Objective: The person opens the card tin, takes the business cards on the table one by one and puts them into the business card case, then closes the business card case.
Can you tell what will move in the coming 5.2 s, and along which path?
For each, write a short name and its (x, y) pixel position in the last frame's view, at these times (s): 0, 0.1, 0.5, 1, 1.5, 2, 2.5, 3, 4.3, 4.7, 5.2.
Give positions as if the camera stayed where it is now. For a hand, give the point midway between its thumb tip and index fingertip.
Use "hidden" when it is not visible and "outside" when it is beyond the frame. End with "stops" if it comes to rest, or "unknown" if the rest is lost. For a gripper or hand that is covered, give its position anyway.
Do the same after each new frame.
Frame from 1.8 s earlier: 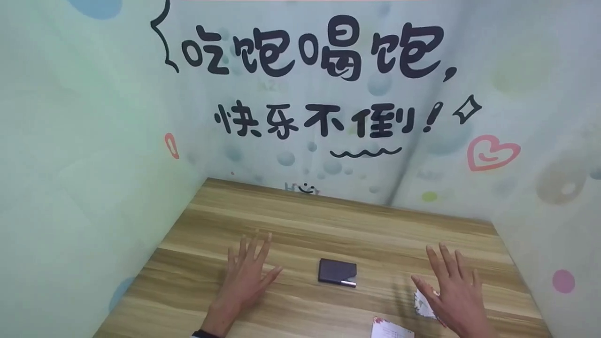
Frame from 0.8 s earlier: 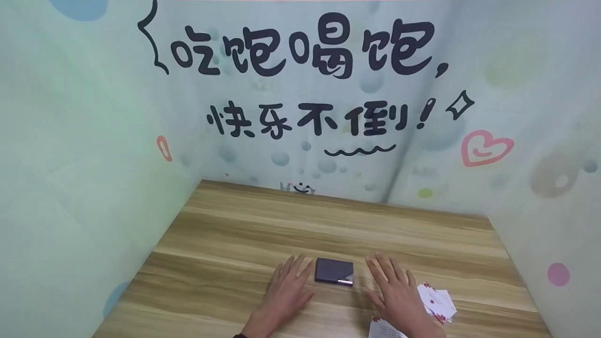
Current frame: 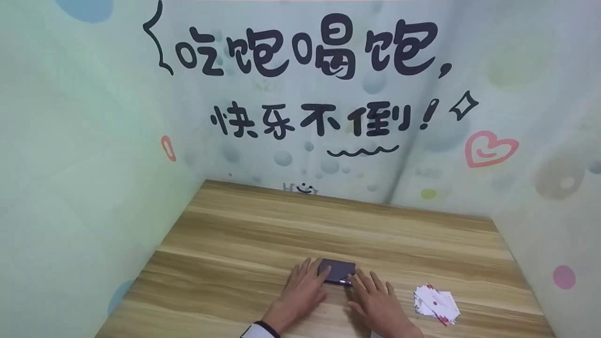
left hand: (327, 273) (327, 275) (333, 271) (335, 267) (334, 267) (331, 260) (328, 239) (328, 239) (328, 250) stops

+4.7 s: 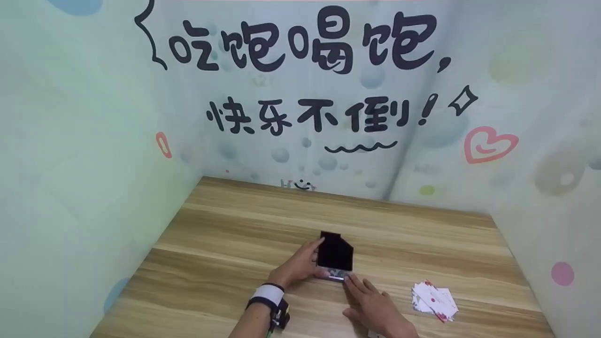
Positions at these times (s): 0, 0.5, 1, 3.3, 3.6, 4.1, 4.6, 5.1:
white business card with red flowers: hidden hidden (376, 327) hidden (383, 321) (373, 295) (358, 278) (345, 262)
right hand: (343, 286) (343, 285) (358, 302) unknown

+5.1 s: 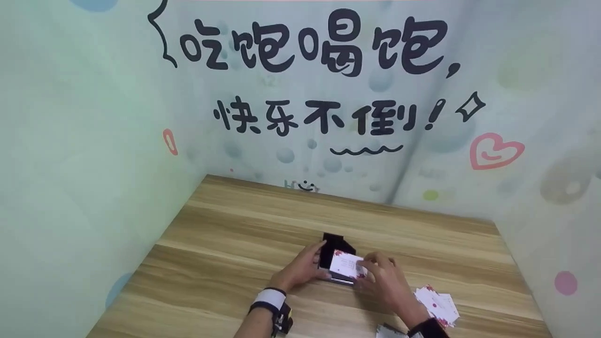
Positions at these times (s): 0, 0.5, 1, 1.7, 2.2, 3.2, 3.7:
white business card with red flowers: (347, 265) (339, 259) (338, 258) (335, 259) (335, 263) stops
right hand: (356, 265) (347, 256) (345, 255) (341, 256) (341, 261) (343, 268) (343, 267)

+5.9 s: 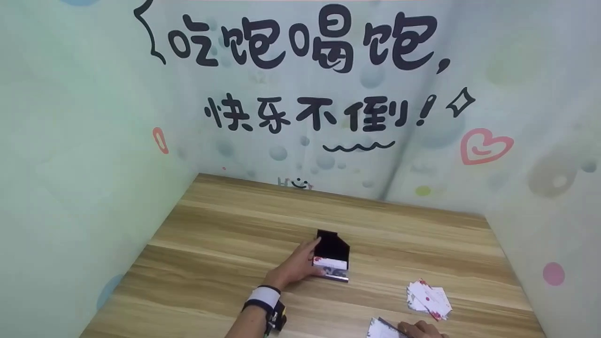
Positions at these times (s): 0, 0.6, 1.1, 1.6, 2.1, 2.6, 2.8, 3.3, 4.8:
white business card with green leafy border: (384, 330) (386, 328) (383, 314) (369, 296) (353, 277) (342, 256) (337, 252) (331, 252) (328, 260)
right hand: (395, 332) (396, 328) (394, 309) (381, 291) (364, 269) (350, 250) (346, 246) (340, 246) (336, 259)

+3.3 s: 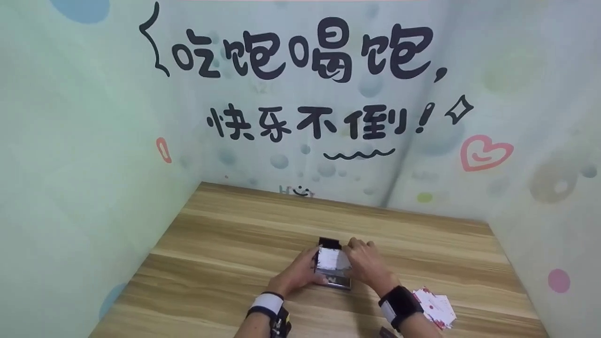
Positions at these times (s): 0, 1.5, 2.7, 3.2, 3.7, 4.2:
right hand: (342, 254) (337, 267) (337, 273) (347, 298) (367, 320) (380, 337)

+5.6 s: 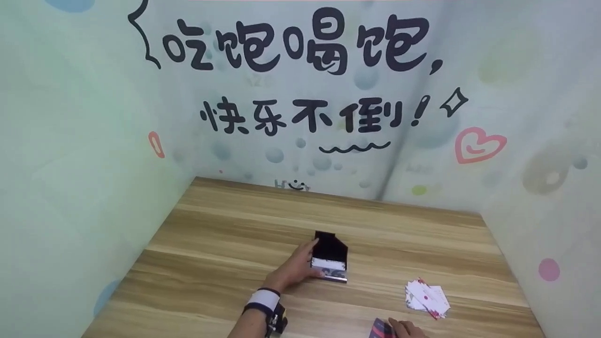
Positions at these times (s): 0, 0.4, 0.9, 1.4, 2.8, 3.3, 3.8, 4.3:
dark business card with red stripe: (384, 330) (383, 328) (379, 322) (371, 304) (330, 262) (329, 258) (323, 257) (322, 259)
right hand: (382, 330) (377, 330) (375, 320) (372, 300) (333, 255) (334, 252) (327, 251) (325, 253)

